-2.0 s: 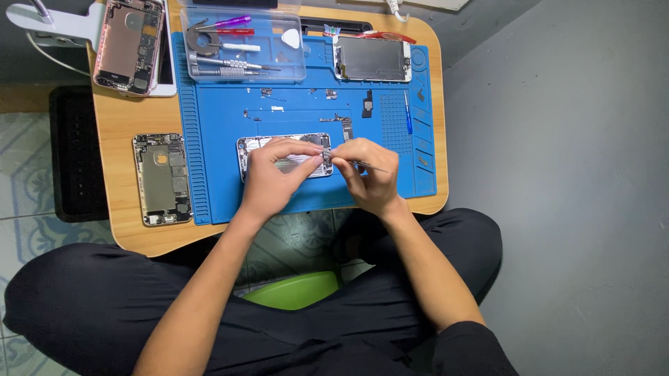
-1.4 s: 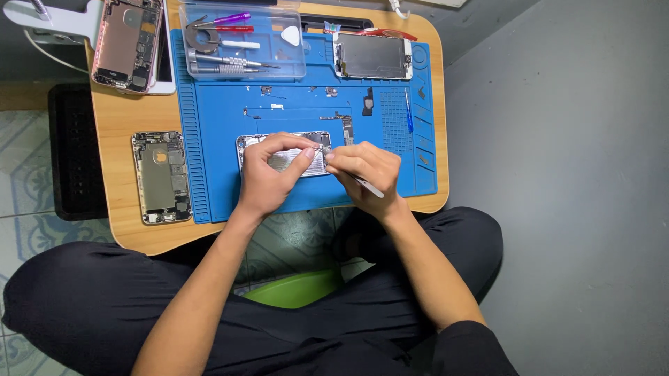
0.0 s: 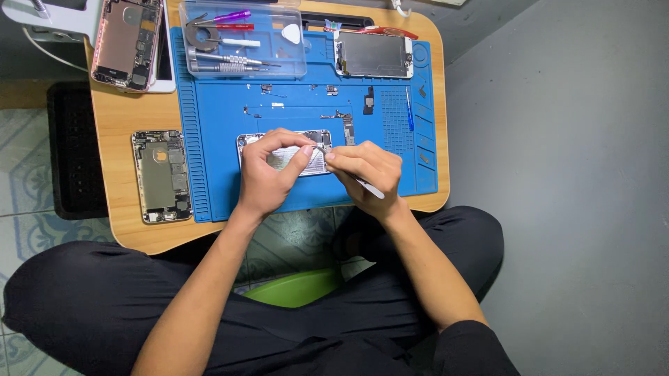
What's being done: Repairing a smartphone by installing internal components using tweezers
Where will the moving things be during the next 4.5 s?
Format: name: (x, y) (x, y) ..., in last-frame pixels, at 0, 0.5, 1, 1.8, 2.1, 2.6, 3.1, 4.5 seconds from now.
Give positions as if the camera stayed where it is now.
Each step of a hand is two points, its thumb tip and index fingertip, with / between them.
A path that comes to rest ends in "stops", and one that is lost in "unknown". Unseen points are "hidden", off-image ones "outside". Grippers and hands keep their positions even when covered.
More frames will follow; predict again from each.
curved metal tweezers: (355, 176) (370, 173) (399, 147) (401, 149) (403, 149) (402, 149) (372, 170) (402, 141)
left hand: (310, 147)/(314, 147) (312, 146)/(318, 143) (318, 173)/(317, 151) (317, 174)/(315, 151) (317, 175)/(315, 152) (317, 175)/(315, 152) (331, 163)/(329, 152) (325, 177)/(326, 166)
right hand: (329, 161)/(324, 161) (340, 159)/(335, 160) (382, 140)/(377, 142) (385, 145)/(379, 148) (386, 143)/(381, 144) (386, 143)/(380, 144) (349, 164)/(345, 165) (395, 150)/(389, 141)

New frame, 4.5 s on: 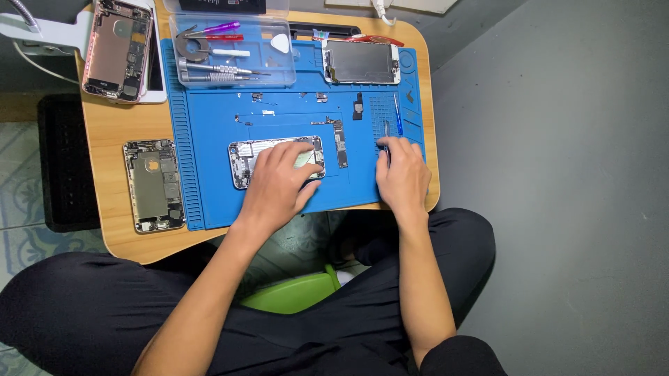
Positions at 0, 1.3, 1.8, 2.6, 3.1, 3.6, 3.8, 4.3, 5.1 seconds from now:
small blue screwdriver: (398, 117) (396, 110) (409, 102) (330, 129) (331, 128) (326, 131) stops
left hand: (316, 182)/(316, 171) (315, 179)/(311, 149) stops
right hand: (384, 153)/(378, 144) (396, 114)/(402, 116) (408, 103)/(412, 107) (327, 125)/(326, 130) (326, 125)/(325, 131) (320, 126)/(320, 132) (317, 128)/(316, 129) (319, 133)/(315, 125) (325, 125)/(320, 115)

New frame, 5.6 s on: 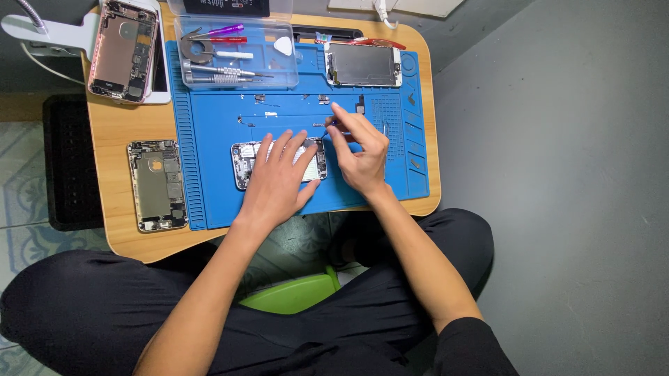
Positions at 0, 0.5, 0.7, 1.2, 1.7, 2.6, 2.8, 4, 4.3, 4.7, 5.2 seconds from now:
curved metal tweezers: (384, 129) (384, 129) (384, 129) (384, 129) (384, 129) (384, 129) (384, 129) (384, 129) (389, 149) (379, 131) hidden
small blue screwdriver: (329, 128) (330, 130) (329, 129) (330, 131) (339, 129) (346, 133) (383, 114) (396, 110) stops
left hand: (318, 180)/(313, 148) (318, 180)/(313, 149) (318, 179)/(313, 148) (318, 180)/(314, 148) (318, 176)/(310, 147) (311, 152)/(312, 153) (312, 156)/(315, 157) (315, 163)/(318, 163) stops
right hand: (331, 125)/(329, 105) (328, 128)/(323, 114) (334, 126)/(326, 111) (327, 131)/(324, 116) (347, 123)/(351, 105) (351, 126)/(361, 113) (374, 109)/(385, 107) (389, 130)/(397, 142) (384, 145)/(390, 152) (382, 134)/(384, 127) (375, 139)/(379, 124)

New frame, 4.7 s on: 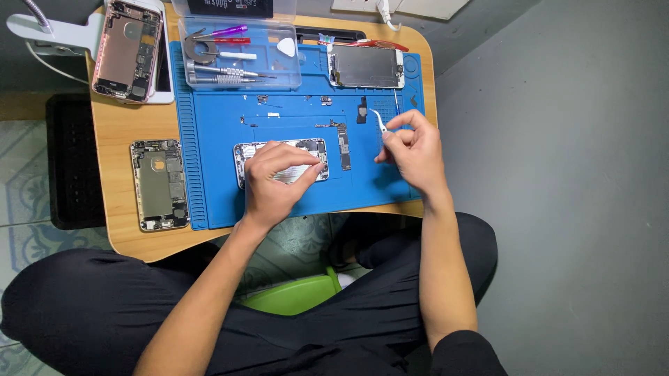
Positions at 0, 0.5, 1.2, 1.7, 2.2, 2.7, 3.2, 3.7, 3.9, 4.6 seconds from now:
curved metal tweezers: (385, 133) (398, 148) (378, 162) (368, 169) (364, 171) (362, 173) (396, 153) (398, 160) stops
left hand: (318, 162)/(321, 163) (320, 162)/(322, 163) (317, 157)/(319, 159) (316, 157)/(316, 158) (313, 156)/(316, 156) (313, 155)/(313, 157) (320, 181)/(318, 158) stops
right hand: (384, 136)/(385, 129) (377, 141)/(381, 126) (346, 158)/(345, 158) (337, 163)/(334, 165) (334, 164)/(332, 167) (331, 163)/(327, 167) (376, 150)/(376, 145) (381, 161)/(380, 157) stops

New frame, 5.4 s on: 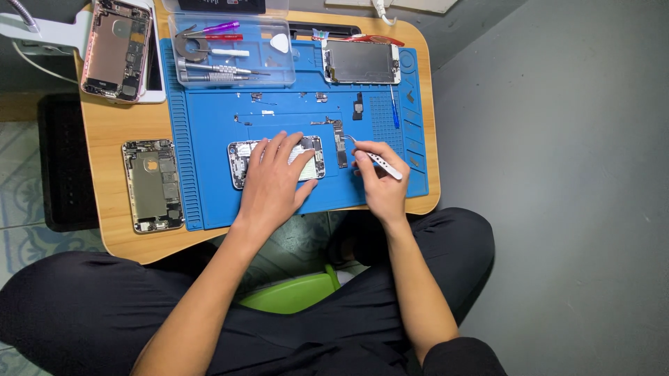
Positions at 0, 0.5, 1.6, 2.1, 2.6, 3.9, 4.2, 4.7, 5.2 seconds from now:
curved metal tweezers: (376, 159) (340, 176) (337, 177) (334, 181) (336, 179) (335, 179) (351, 166) (343, 106) (296, 116)
right hand: (357, 150)/(354, 144) (330, 167)/(326, 157) (328, 167)/(323, 158) (328, 173)/(322, 165) (330, 173)/(324, 164) (331, 172)/(322, 164) (343, 164)/(337, 154) (341, 105)/(331, 98) (298, 118)/(288, 107)

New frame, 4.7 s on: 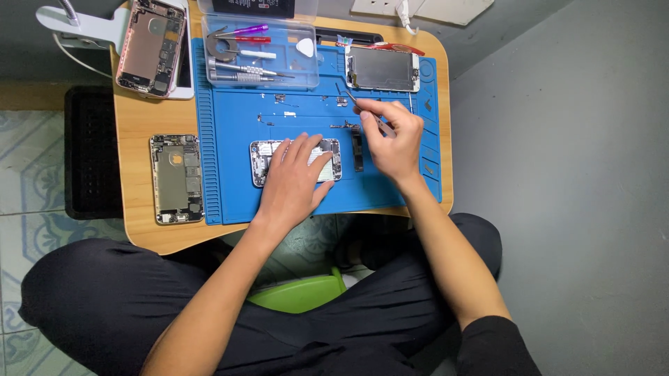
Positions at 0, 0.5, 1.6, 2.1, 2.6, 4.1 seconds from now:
curved metal tweezers: (366, 112) (320, 119) (254, 109) (258, 106) (324, 108) (414, 168)
left hand: (330, 182)/(328, 156) (330, 184)/(326, 158) (333, 178)/(322, 164) (330, 180)/(320, 165) (331, 182)/(321, 167) (318, 205)/(336, 219)
right hand: (364, 111)/(355, 103) (321, 121)/(313, 110) (255, 113)/(246, 104) (254, 110)/(243, 101) (336, 121)/(318, 121) (381, 194)/(367, 225)

